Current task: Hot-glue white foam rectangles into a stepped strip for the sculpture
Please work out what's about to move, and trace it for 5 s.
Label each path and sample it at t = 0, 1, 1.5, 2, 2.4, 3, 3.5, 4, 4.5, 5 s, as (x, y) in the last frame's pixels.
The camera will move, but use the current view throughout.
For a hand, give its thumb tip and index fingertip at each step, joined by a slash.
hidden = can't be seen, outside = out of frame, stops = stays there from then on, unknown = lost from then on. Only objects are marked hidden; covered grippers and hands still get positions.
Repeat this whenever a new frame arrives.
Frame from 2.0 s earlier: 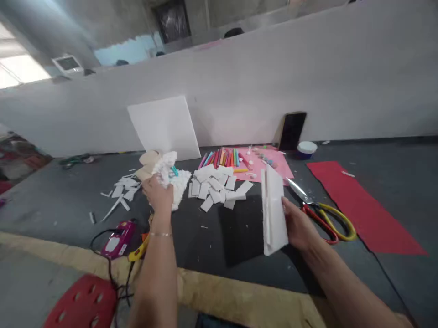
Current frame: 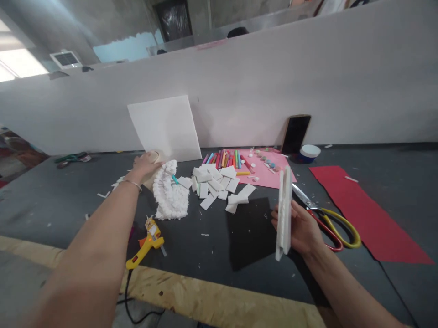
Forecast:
stack of small white foam sheets: (284, 212) (305, 205) (266, 146) (195, 149) (199, 142) (186, 150) stops
beige roll of paper: (152, 169) (238, 234) (245, 232) (248, 234) (248, 232) (249, 233) (254, 233) (283, 247) (285, 244) (296, 218)
left hand: (162, 162)/(150, 154) (244, 231)/(244, 201) (254, 250)/(241, 209) (259, 260)/(245, 215) (259, 260)/(244, 216) (259, 261)/(245, 216) (264, 254)/(248, 213) (252, 242)/(246, 240) (256, 216)/(256, 217) (176, 206)/(173, 203)
right hand: (284, 201)/(288, 209) (305, 198)/(299, 199) (285, 153)/(276, 151) (203, 144)/(203, 143) (204, 141)/(206, 139) (208, 152)/(207, 151) (263, 253)/(256, 204) (295, 253)/(282, 201) (303, 239)/(268, 211) (307, 212)/(289, 197)

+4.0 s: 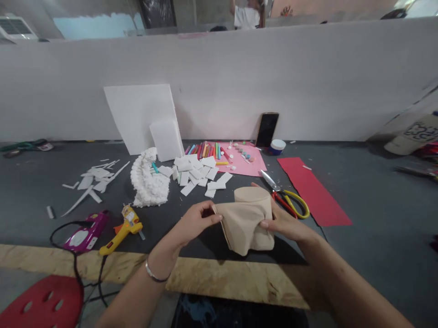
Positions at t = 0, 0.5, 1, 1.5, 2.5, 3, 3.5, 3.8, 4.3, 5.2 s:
white foam staircase sculpture with teal posts: (149, 179) (149, 179) (149, 179) (153, 180) (171, 189) (180, 188) (202, 182) (210, 183) (212, 181) (207, 179)
beige roll of paper: (249, 220) (251, 217) (262, 198) (253, 180) (253, 196) (262, 189) (262, 184) stops
left hand: (224, 217)/(219, 217) (228, 196)/(229, 198) (154, 192)/(151, 190) (147, 181)/(143, 178) (163, 197)/(154, 193) (168, 196)/(162, 189) (191, 188)/(186, 178) (199, 188)/(193, 176) (200, 185)/(196, 173) (196, 183)/(191, 174)
right hand: (258, 222)/(251, 184) (263, 210)/(240, 194) (270, 191)/(258, 182) (249, 188)/(265, 163) (252, 210)/(264, 172) (261, 198)/(272, 166) (238, 221)/(219, 211) (234, 224)/(216, 214) (233, 221)/(214, 213) (231, 218)/(218, 209)

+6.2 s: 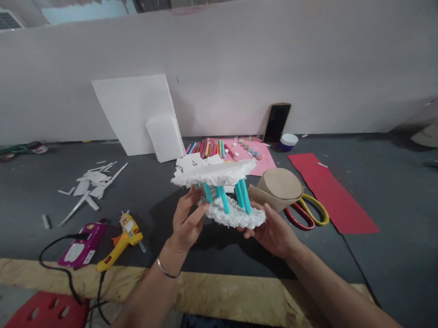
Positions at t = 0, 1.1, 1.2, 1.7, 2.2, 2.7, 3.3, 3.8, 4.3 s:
white foam staircase sculpture with teal posts: (220, 191) (218, 200) (216, 201) (220, 193) (221, 193) (219, 191) (220, 190) stops
left hand: (202, 208)/(211, 206) (202, 206)/(207, 199) (201, 205)/(202, 197) (197, 199)/(190, 184) (206, 197)/(201, 185) (205, 193)/(200, 185) (205, 193)/(201, 185) (206, 193)/(201, 185) (222, 221)/(221, 219)
right hand: (263, 204)/(243, 205) (245, 204)/(238, 194) (248, 207)/(238, 195) (247, 212)/(242, 200) (243, 197)/(241, 182) (229, 228)/(219, 221) (233, 227)/(218, 221) (227, 219)/(224, 215) (231, 216)/(227, 218)

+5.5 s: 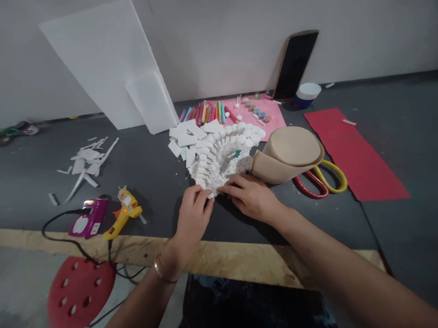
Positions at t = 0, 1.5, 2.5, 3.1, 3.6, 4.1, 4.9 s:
left hand: (210, 198)/(213, 193) (198, 193)/(202, 191) (197, 194)/(197, 182) (197, 194)/(197, 181) (197, 195)/(197, 183) (198, 195)/(198, 185) (203, 200)/(204, 191)
right hand: (233, 193)/(220, 190) (232, 195)/(215, 193) (226, 192)/(209, 178) (228, 191)/(211, 169) (226, 188)/(212, 163) (227, 184)/(215, 160) (231, 180)/(222, 153)

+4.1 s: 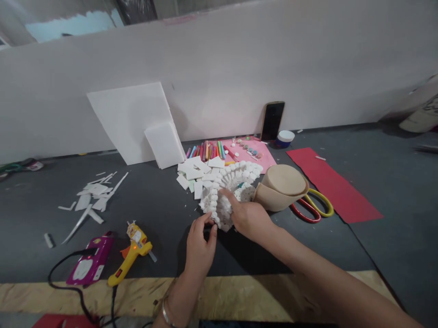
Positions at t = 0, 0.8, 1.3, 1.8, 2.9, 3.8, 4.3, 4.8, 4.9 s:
white foam staircase sculpture with teal posts: (229, 190) (228, 193) (230, 196) (232, 198) (233, 198) (231, 197) (231, 198) (229, 203) (228, 204)
left hand: (212, 225)/(211, 215) (218, 230)/(218, 221) (215, 214)/(215, 207) (219, 194)/(219, 188) (219, 199)/(213, 190) (219, 199)/(213, 191) stops
right hand: (238, 213)/(224, 191) (241, 209)/(230, 185) (247, 209)/(230, 187) (245, 211)/(229, 190) (242, 216)/(228, 187) (237, 212)/(234, 181) (238, 209)/(235, 179) (248, 198)/(241, 176) (256, 195)/(247, 173)

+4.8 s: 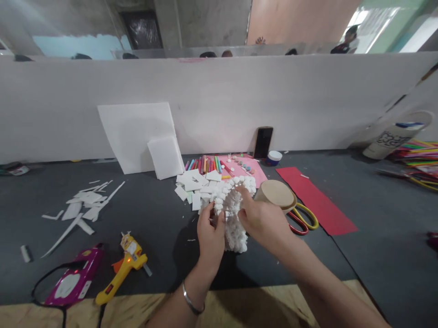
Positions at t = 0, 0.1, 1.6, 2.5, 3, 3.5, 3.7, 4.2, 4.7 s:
white foam staircase sculpture with teal posts: (231, 211) (231, 211) (157, 192) (150, 193) (165, 190) stops
beige roll of paper: (276, 197) (276, 197) (276, 197) (276, 197) (276, 197) (276, 197) (276, 197) (271, 195) (281, 172)
handful of white foam rectangles: hidden hidden hidden hidden hidden hidden hidden (220, 207) (229, 223)
left hand: (222, 211)/(216, 203) (222, 211)/(216, 203) (140, 193)/(142, 190) (141, 198)/(127, 191) (184, 216)/(175, 201) (147, 306)/(156, 297) (193, 248)/(194, 231) (221, 220)/(222, 206) (227, 226)/(222, 214)
right hand: (247, 208)/(240, 188) (254, 205)/(246, 185) (251, 236)/(245, 216) (210, 253)/(206, 228) (238, 248)/(235, 222) outside (250, 233)/(238, 220) (266, 195)/(268, 180) (276, 171)/(283, 153)

